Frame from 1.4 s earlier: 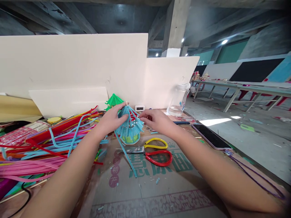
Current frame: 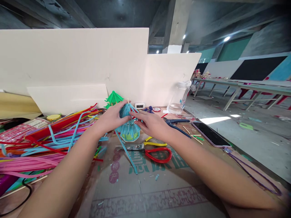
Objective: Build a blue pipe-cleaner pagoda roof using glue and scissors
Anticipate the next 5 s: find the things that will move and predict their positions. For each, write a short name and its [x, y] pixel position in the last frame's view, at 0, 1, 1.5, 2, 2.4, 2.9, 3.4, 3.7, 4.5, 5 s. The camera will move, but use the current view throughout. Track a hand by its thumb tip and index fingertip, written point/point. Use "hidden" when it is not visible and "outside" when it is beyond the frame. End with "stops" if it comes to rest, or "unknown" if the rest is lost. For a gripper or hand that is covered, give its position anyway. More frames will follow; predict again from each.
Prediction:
dark blue hot glue gun: [148, 109] [148, 109] [149, 111] [149, 111] [161, 94] [152, 103] [151, 105] [149, 108] stops
left hand: [131, 117]/[130, 101] [131, 121]/[129, 98] [130, 120]/[133, 105] [129, 113]/[127, 113] [113, 96]/[113, 96] [127, 108]/[123, 105] [125, 107]/[121, 105] [125, 107]/[122, 105] stops
right hand: [136, 122]/[130, 113] [139, 119]/[132, 112] [152, 117]/[154, 109] [149, 113]/[151, 110] [153, 101]/[152, 102] [148, 110]/[145, 110] [146, 112]/[144, 112] [144, 113]/[143, 113] [143, 114]/[140, 112] [143, 113]/[140, 110]

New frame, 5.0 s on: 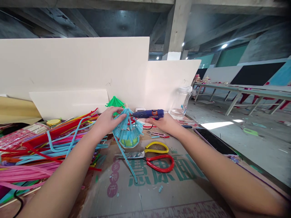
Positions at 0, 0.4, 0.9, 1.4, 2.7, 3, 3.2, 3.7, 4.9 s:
dark blue hot glue gun: [150, 114] [150, 114] [149, 115] [148, 117] [146, 123] stops
right hand: [144, 120]/[141, 116] [144, 119]/[143, 118] [144, 121]/[143, 119] [143, 123]/[145, 122] [141, 131]/[141, 125] [140, 132]/[141, 125] [140, 130]/[142, 125] [142, 132]/[139, 125] [141, 131]/[143, 123]

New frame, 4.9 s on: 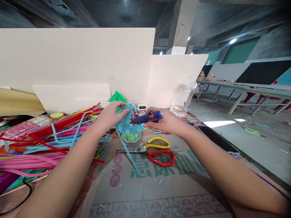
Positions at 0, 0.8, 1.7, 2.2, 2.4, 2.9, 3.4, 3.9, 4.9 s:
dark blue hot glue gun: [148, 118] [149, 116] [150, 115] [150, 115] [152, 113] [152, 111] [154, 109] [152, 113] [151, 114]
right hand: [144, 125]/[146, 118] [144, 122]/[148, 116] [144, 123]/[148, 116] [145, 122]/[148, 115] [145, 120]/[151, 115] [145, 117]/[151, 114] [146, 115]/[151, 111] [146, 120]/[151, 116] [145, 121]/[148, 114]

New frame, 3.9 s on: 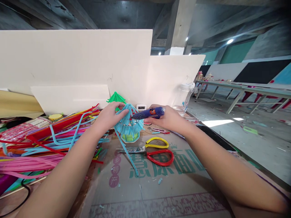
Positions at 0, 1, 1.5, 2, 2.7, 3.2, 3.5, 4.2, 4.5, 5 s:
short blue pipe-cleaner piece: hidden hidden hidden hidden [104, 94] [111, 112] [129, 115] [132, 121] stops
left hand: [129, 110]/[126, 108] [128, 109]/[125, 107] [128, 110]/[125, 107] [128, 110]/[125, 108] [110, 95]/[115, 90] [116, 94]/[126, 98] [130, 100]/[140, 99] [127, 108]/[127, 100] [124, 109]/[128, 102] [125, 109]/[129, 103]
right hand: [144, 120]/[149, 116] [144, 121]/[147, 114] [143, 122]/[147, 115] [147, 121]/[149, 116] [146, 113]/[148, 112] [159, 103]/[162, 98] [130, 121]/[129, 125] [131, 132]/[134, 138] stops

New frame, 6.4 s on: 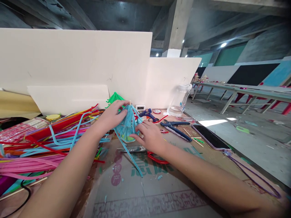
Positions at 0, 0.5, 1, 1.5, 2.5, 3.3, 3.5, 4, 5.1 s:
left hand: [126, 110]/[130, 103] [132, 111]/[130, 104] [132, 112]/[130, 103] [135, 115]/[130, 103] [132, 114]/[128, 103] [133, 116]/[131, 105] stops
right hand: [131, 136]/[136, 133] [129, 138]/[135, 131] [133, 133]/[133, 128] [133, 134]/[132, 129] [132, 132]/[134, 130] [132, 127]/[135, 133] [138, 122]/[137, 122] [137, 124]/[131, 119] [136, 127]/[131, 125]

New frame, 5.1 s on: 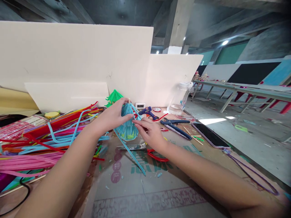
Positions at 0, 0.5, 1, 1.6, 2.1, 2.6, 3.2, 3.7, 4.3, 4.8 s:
left hand: [132, 115]/[131, 104] [131, 113]/[131, 103] [132, 114]/[133, 103] [128, 109]/[128, 100] [129, 109]/[127, 100] [130, 110]/[129, 102] [132, 111]/[131, 102] stops
right hand: [136, 125]/[131, 123] [138, 121]/[137, 122] [132, 126]/[137, 133] [143, 129]/[141, 130] unknown

